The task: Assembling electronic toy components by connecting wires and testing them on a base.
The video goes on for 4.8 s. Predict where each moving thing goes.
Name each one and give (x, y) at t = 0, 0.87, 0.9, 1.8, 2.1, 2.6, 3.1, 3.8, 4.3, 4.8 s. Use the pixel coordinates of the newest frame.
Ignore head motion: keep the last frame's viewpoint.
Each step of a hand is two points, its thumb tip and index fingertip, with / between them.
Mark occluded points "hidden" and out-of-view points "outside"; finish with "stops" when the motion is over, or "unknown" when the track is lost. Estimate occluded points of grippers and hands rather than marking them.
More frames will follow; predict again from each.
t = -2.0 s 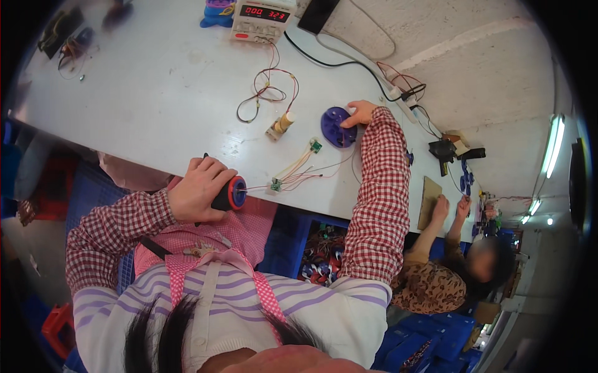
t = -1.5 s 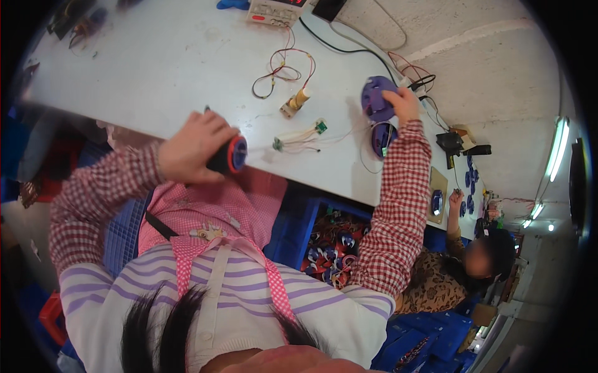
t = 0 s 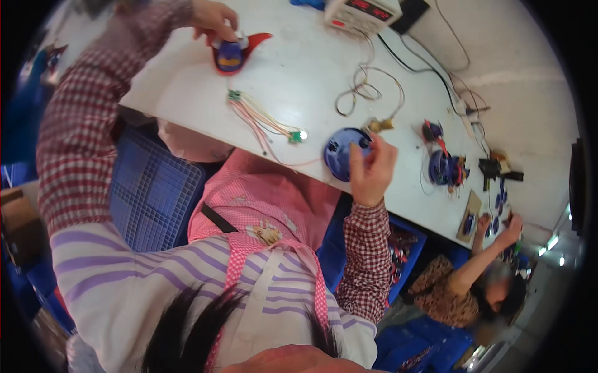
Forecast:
purple toy head with red collar: (230, 53) (234, 30) stops
round purple toy base: (348, 154) (347, 150) (346, 148) (337, 131) (336, 133) (341, 131) stops
wire harness with green circuit boards: (262, 119) (253, 90) (253, 90) (253, 90) (253, 90) (252, 104) (249, 95) (252, 99) (255, 95) (254, 104)
yellow power test probe with leads: (379, 125) (392, 138) (390, 139) (349, 135) stops
left hand: (233, 39)/(231, 34) (340, 125)/(338, 115) (338, 124)/(337, 115) (322, 115)/(322, 107) (321, 116)/(320, 108) (229, 59)/(238, 57) (227, 145)/(227, 138) (253, 136)/(253, 145) (231, 89)/(224, 81) (246, 65)/(240, 58)
right hand: (350, 149)/(368, 134) (393, 133)/(394, 130) (389, 137)/(392, 133) (341, 138)/(347, 128) (340, 137)/(347, 127) (325, 152)/(337, 133) (280, 121)/(277, 109) (261, 132)/(259, 129) (258, 134)/(257, 125) (293, 127)/(296, 115)

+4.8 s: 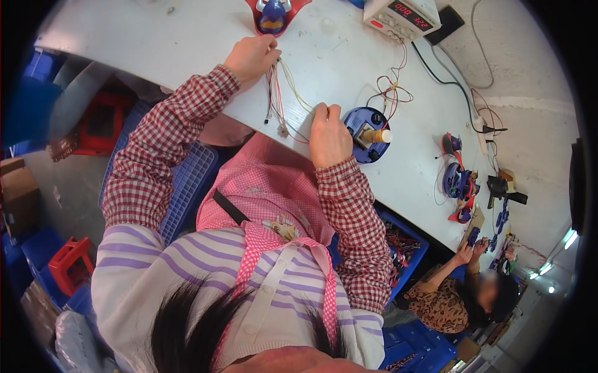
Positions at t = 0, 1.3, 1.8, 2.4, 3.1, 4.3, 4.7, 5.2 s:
wire harness with green circuit boards: (280, 93) (273, 86) (272, 81) (268, 79) (276, 77) (278, 75) (279, 74) (287, 80)
left hand: (277, 53)/(271, 45) (265, 49)/(262, 33) (253, 147)/(255, 134) (276, 119)/(277, 127) (275, 116)/(276, 127) (278, 115)/(280, 125) (278, 116)/(279, 128) (305, 136)/(288, 102)
right hand: (318, 122)/(323, 111) (304, 111)/(310, 108) (282, 116)/(289, 103) (292, 125)/(293, 119) (291, 133)/(291, 124) (293, 130)/(293, 124) (292, 131)/(292, 124) (375, 158)/(395, 147)

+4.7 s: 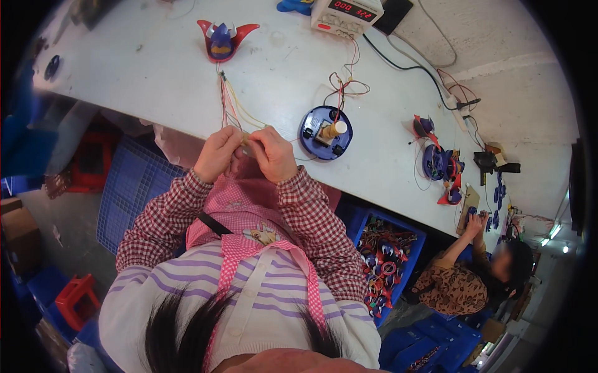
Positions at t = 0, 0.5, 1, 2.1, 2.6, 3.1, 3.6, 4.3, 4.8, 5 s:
purple toy head with red collar: (221, 42) (221, 42) (221, 42) (232, 42) (327, 121) (183, 49) (129, 26) (144, 13) stops
round purple toy base: (325, 133) (325, 133) (328, 128) (328, 126) (325, 139) (186, 66) (126, 34) (139, 19) stops
wire harness with green circuit boards: (231, 101) (234, 105) (234, 105) (244, 108) (290, 156) (173, 104) hidden hidden hidden hidden
yellow power test probe with leads: (332, 131) (332, 131) (332, 140) (383, 126) stops
round purple toy base: (433, 162) (433, 162) (433, 162) (433, 162) (433, 162) (433, 162) (433, 162) (435, 157) (416, 133) (410, 145)
left hand: (239, 135)/(242, 144) (263, 148)/(246, 122) (316, 159)/(328, 103) (241, 44)/(233, 38) (317, 138)/(316, 110) (189, 60)/(183, 46) (128, 24)/(131, 26) (329, 200)/(340, 191) (411, 145)/(406, 123) (417, 130)/(406, 104)
right hand: (253, 145)/(251, 140) (324, 155)/(341, 141) (321, 135)/(329, 129) (254, 77)/(256, 71) (340, 125)/(348, 114) (287, 109)/(299, 91) (285, 121)/(296, 110) (446, 173)/(445, 176) (425, 151)/(422, 153) (419, 162)/(414, 163)

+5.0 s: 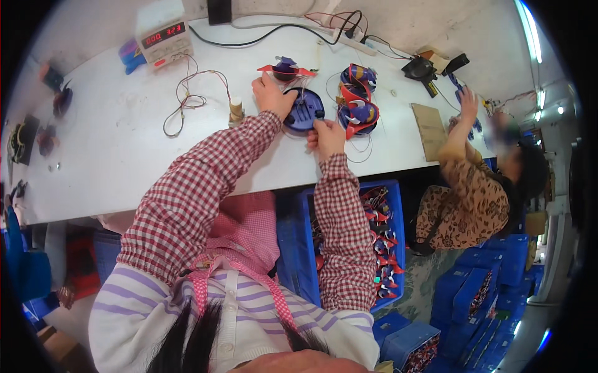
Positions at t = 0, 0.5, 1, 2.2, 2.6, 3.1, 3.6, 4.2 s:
yellow power test probe with leads: (236, 112) (236, 112) (236, 112) (236, 112) (236, 112) (236, 112) (236, 112) (251, 137)
purple toy head with red collar: (286, 71) (284, 60) (281, 55) (323, 42) (108, 170) (114, 143) stops
round purple toy base: (303, 110) (295, 127) (303, 162) (379, 154) (304, 200) (269, 164) (240, 167) (240, 167)
wire harness with brown circuit boards: hidden (306, 85) (310, 90) (311, 130) (181, 218) (153, 167) stops
left hand: (296, 91)/(270, 75) (303, 68)/(269, 60) (303, 57)/(267, 57) (344, 65)/(331, 25) (114, 170)/(129, 146) (121, 149)/(124, 140) (122, 149)/(120, 140) (207, 171)/(206, 153)
right hand: (316, 121)/(315, 125) (310, 129)/(325, 125) (326, 166)/(326, 160) (392, 166)/(392, 162) (333, 195)/(327, 184) (300, 162)/(299, 157) (275, 142)/(288, 127) (252, 133)/(257, 128)

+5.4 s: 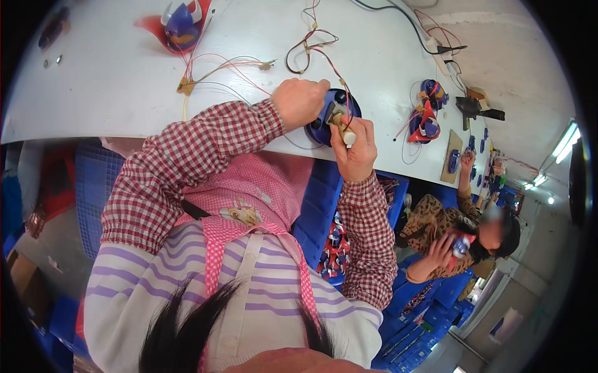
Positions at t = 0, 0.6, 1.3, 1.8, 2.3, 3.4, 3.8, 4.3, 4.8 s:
wire harness with brown circuit boards: (213, 75) (213, 75) (219, 70) (220, 58) (220, 55) (236, 89) (243, 83) (213, 95) (195, 83)
left hand: (319, 94)/(314, 91) (263, 145)/(268, 132) (184, 89)/(179, 72) (186, 80)/(184, 69) (186, 79)/(189, 66) (257, 47)/(254, 39) (241, 74)/(245, 69) (227, 88)/(234, 80) (227, 105)/(231, 99)
right hand: (335, 127)/(345, 118) (336, 135)/(346, 121) (266, 72)/(265, 66) (268, 45)/(275, 33) (197, 153)/(202, 147) (229, 137)/(229, 124) (263, 96)/(264, 80) (253, 99)/(254, 87) (245, 113)/(242, 103)

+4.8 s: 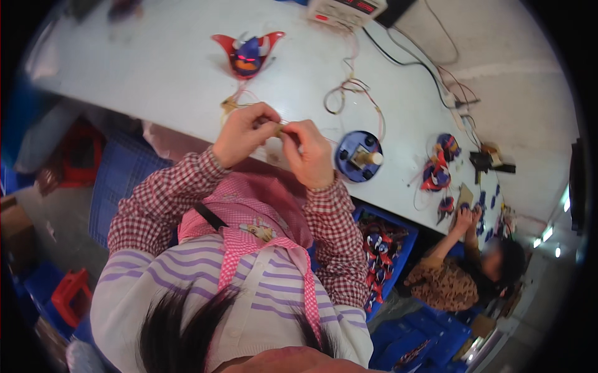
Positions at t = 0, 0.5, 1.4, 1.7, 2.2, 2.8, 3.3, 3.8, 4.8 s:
yellow power test probe with leads: (366, 158) (366, 158) (366, 158) (366, 158) (366, 158) (394, 158) (388, 124) (393, 125) (393, 125)
purple toy head with red collar: (247, 56) (247, 56) (247, 56) (247, 56) (247, 56) (247, 56) (247, 56) (258, 52) (365, 149)
wire harness with brown circuit boards: (250, 104) (251, 108) (248, 105) (248, 105) (259, 102) (259, 102) (259, 102) (279, 98) (341, 180)
left hand: (274, 128)/(278, 124) (273, 129)/(277, 125) (275, 129)/(280, 126) (276, 128)/(281, 126) (324, 139)/(338, 105) (354, 173)/(368, 128) (235, 87)/(211, 60) (262, 71)/(238, 55) (353, 160)/(356, 138)
right hand: (288, 138)/(287, 129) (287, 142)/(287, 133) (290, 142)/(288, 133) (289, 140)/(289, 131) (362, 175)/(385, 165) (393, 150)/(397, 150) (392, 110)/(404, 105) (235, 112)/(231, 100) (380, 148)/(385, 146)

